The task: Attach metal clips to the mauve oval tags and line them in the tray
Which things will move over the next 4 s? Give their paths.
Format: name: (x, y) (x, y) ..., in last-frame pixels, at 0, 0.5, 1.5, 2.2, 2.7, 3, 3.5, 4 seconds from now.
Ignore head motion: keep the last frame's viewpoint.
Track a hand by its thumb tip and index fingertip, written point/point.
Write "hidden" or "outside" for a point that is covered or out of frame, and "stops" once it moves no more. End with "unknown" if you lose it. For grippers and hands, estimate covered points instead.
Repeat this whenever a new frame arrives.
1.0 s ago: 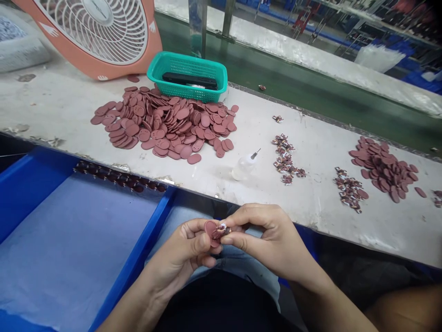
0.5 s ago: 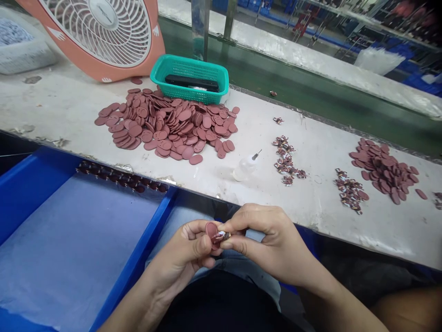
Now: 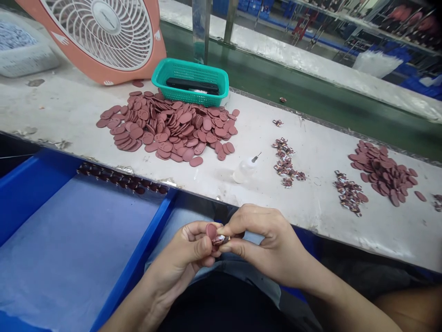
mauve oval tag with metal clip: (215, 235) (212, 235) (195, 228) (139, 213) (136, 199) (138, 196) hidden hidden
translucent glue bottle with needle tip: (244, 170) (244, 170) (244, 170) (244, 170) (244, 170) (244, 170) (244, 170) (254, 186)
left hand: (214, 240)/(216, 235) (209, 238)/(213, 233) (179, 229)/(206, 222) (139, 208)/(142, 213) (145, 196)/(141, 200) (146, 194)/(142, 198) (145, 187)/(138, 186) (194, 198)/(203, 194)
right hand: (220, 246)/(218, 241) (213, 248)/(212, 240) (203, 239)/(195, 228) (150, 233)/(145, 225) (187, 229)/(177, 227) (191, 227)/(182, 225) (235, 196)/(256, 176) (238, 190)/(241, 184)

